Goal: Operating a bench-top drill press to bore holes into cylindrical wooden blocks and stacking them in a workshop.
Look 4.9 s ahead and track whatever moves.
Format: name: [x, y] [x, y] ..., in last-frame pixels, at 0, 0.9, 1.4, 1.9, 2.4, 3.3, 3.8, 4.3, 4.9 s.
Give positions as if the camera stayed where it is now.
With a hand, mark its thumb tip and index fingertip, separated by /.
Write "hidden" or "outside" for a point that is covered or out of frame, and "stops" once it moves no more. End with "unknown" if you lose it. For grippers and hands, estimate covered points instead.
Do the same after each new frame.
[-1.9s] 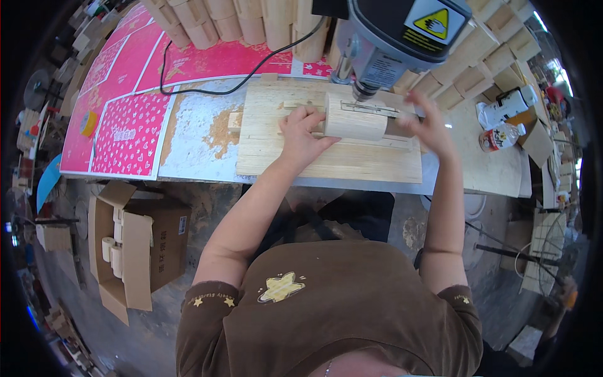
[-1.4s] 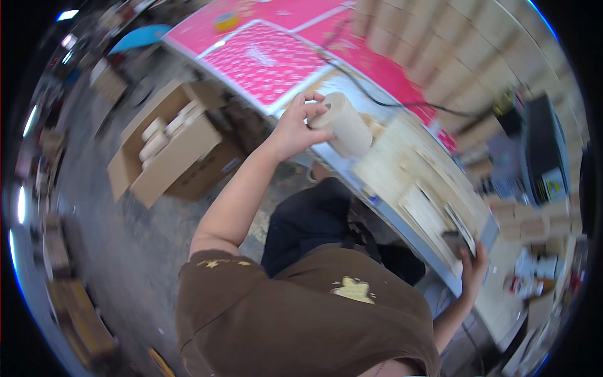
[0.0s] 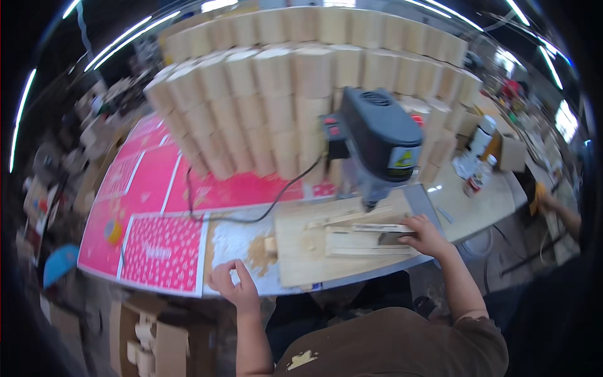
cylindrical wooden block: [367, 28] [363, 30] [363, 30] hidden hidden [364, 206] [300, 252] [345, 248] [347, 223]
wooden drilling jig: [375, 240] [381, 238] [381, 238] [381, 238] [381, 238] [381, 238] [374, 239] [379, 245] [375, 225]
left hand: [236, 265]/[234, 266] [289, 263]/[285, 257] [299, 259]/[295, 253] [288, 266]/[282, 261] [285, 270]/[277, 265] [291, 223]/[287, 194] [289, 247]/[268, 233] [343, 249]/[317, 233] [339, 252]/[324, 229]
right hand: [406, 239]/[407, 221] [356, 29]/[366, 8] [349, 18]/[362, 11] [362, 14]/[374, 2] [350, 11]/outside [380, 253]/[417, 169] [397, 237]/[399, 219] [393, 237]/[390, 224] [389, 219]/[391, 203]

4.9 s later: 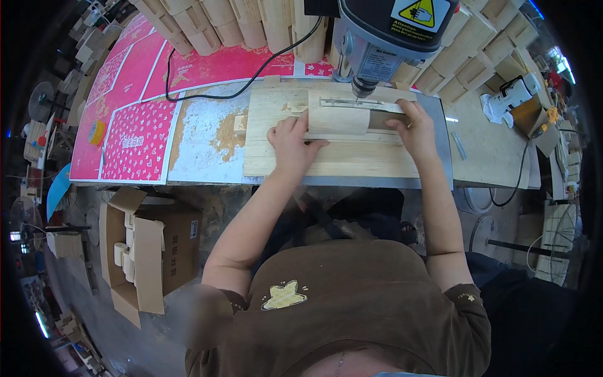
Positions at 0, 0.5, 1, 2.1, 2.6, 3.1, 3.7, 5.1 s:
cylindrical wooden block: [339, 112] [334, 116] [332, 117] [354, 118] [352, 118] [337, 123] [306, 139] [332, 116]
wooden drilling jig: [373, 123] [371, 126] [371, 126] [389, 127] [388, 127] [378, 132] [368, 147] [370, 125]
drill press feed lever with red knob: hidden hidden [428, 76] [422, 88] [437, 36] hidden hidden [441, 56]
left hand: [323, 145]/[308, 113] [315, 146]/[309, 117] [314, 145]/[309, 116] [334, 145]/[328, 116] [336, 144]/[330, 119] [321, 148]/[315, 127] [295, 123]/[286, 142] [315, 145]/[306, 118]
right hand: [392, 122]/[398, 104] [474, 8]/[468, 1] [436, 102]/[430, 92] [417, 110]/[415, 115] [447, 9]/[442, 12] [399, 132]/[404, 118] [399, 144]/[405, 134] [453, 39]/[452, 48]

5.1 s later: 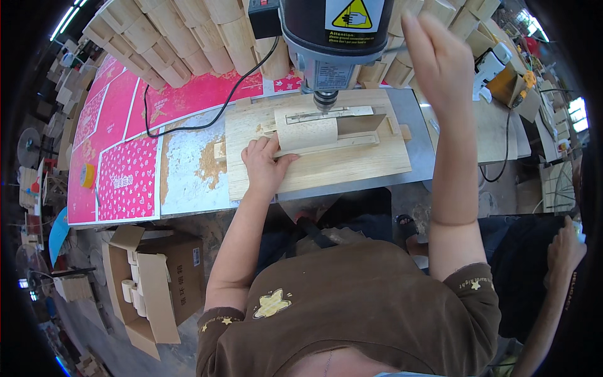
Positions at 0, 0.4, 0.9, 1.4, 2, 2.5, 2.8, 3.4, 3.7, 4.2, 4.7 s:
cylindrical wooden block: [306, 128] [305, 129] [328, 123] [315, 133] [317, 125] [256, 159] [277, 157] [319, 140] [309, 125] stops
wooden drilling jig: [346, 129] [345, 129] [367, 127] [362, 128] [357, 128] [341, 152] [341, 155] [357, 141] [346, 127] stops
drill press feed lever with red knob: [398, 49] [378, 87] [393, 22] [365, 91] [363, 16] hidden hidden hidden hidden [400, 14] [381, 84]
left hand: [295, 159]/[282, 135] [294, 158]/[280, 134] [315, 155]/[302, 129] [307, 157]/[293, 142] [307, 148]/[300, 137] [241, 163]/[239, 171] [256, 145]/[255, 163] [300, 148]/[290, 147] [299, 161]/[281, 135] [293, 158]/[282, 135] [293, 159]/[282, 137]
right hand: [404, 30]/[406, 39] [370, 114]/[371, 108] outside/[391, 0] [359, 121]/[367, 115] [363, 84]/[372, 59] [372, 144]/[374, 128] [371, 145]/[375, 130] [366, 139]/[367, 121] [356, 123]/[357, 105] outside [371, 115]/[371, 108]

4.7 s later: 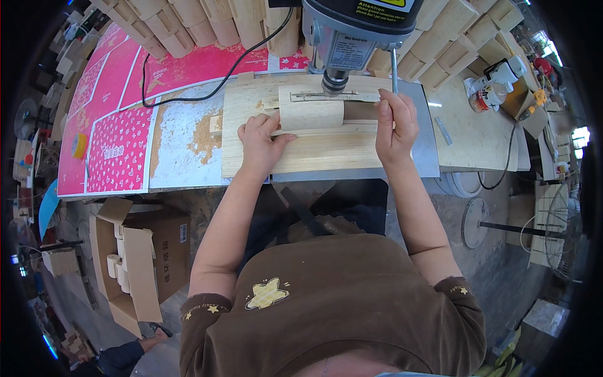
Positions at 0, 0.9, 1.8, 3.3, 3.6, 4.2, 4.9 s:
cylindrical wooden block: [311, 107] [335, 107] [334, 107] [117, 241] [115, 252] stops
wooden drilling jig: [351, 115] [374, 114] [374, 115] [353, 159] [353, 161] [346, 157] [337, 142]
drill press feed lever with red knob: [395, 74] [401, 72] [419, 55] hidden hidden hidden [416, 4]
left hand: [292, 140]/[283, 115] [313, 136]/[304, 112] [315, 138]/[304, 113] [114, 251]/[120, 247] [127, 241]/[136, 238] [91, 135]/[97, 138] unknown
right hand: [381, 103]/[382, 96] [397, 98]/[393, 99] [432, 51]/[430, 55] [398, 143]/[395, 130] [400, 148]/[399, 136] [395, 160]/[395, 148] [412, 135]/[413, 110]

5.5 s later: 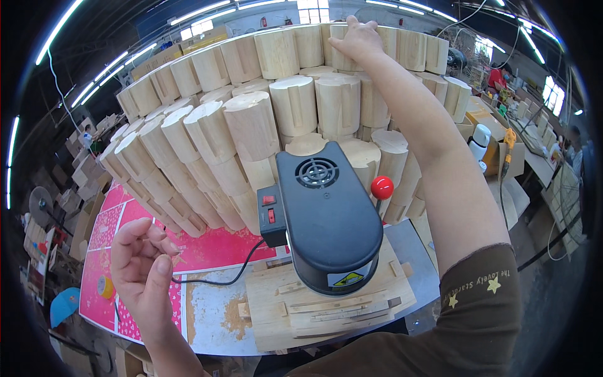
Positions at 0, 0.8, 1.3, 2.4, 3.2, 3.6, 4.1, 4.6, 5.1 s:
cylindrical wooden block: [347, 48] [321, 276] [275, 332] [329, 302] [321, 288] [320, 287] [321, 287] [339, 284] [340, 283]
wooden drilling jig: [347, 316] [347, 316] [345, 314] [365, 293] [356, 279] [356, 279] [356, 278] [374, 274] [370, 265]
drill press feed lever with red knob: [380, 199] hidden hidden hidden hidden [382, 245] [391, 242] [395, 222] [390, 227]
left hand: [160, 258]/[146, 216] outside/[193, 295] [261, 332]/[258, 330] [325, 325]/[305, 305] [314, 311]/[299, 291] [313, 311]/[298, 291] [314, 310]/[300, 290] [329, 306]/[316, 286] [337, 295]/[323, 277]
right hand: [328, 41]/[352, 21] outside/[410, 238] [370, 305]/[368, 290] [370, 287]/[371, 272] [376, 161]/[367, 151] [392, 267]/[389, 260] [402, 252]/[398, 250] [406, 207]/[400, 211] [393, 252]/[388, 249]

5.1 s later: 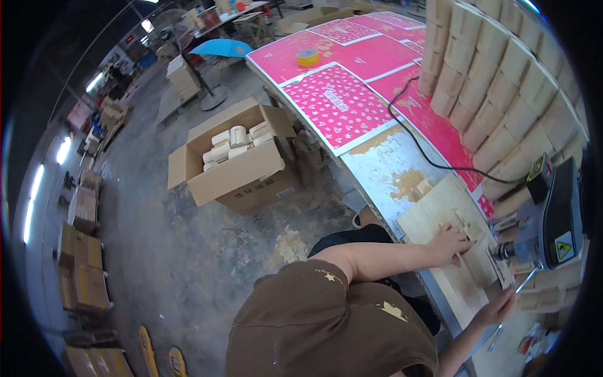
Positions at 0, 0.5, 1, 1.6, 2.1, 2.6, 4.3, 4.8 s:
cylindrical wooden block: [481, 262] [484, 261] [469, 248] [443, 240] [470, 277] [478, 257] [478, 248] [478, 248]
wooden drilling jig: [493, 281] [490, 290] [483, 281] [464, 278] [471, 307] [485, 287] [487, 278] [488, 279]
drill press feed lever with red knob: [525, 282] hidden hidden hidden hidden hidden [539, 277] [535, 275]
left hand: [456, 266]/[471, 245] [463, 269]/[471, 248] [449, 254]/[452, 239] [448, 219]/[433, 226] [449, 279]/[456, 257] [455, 262]/[474, 228] [452, 254]/[466, 235] [452, 255]/[466, 234]

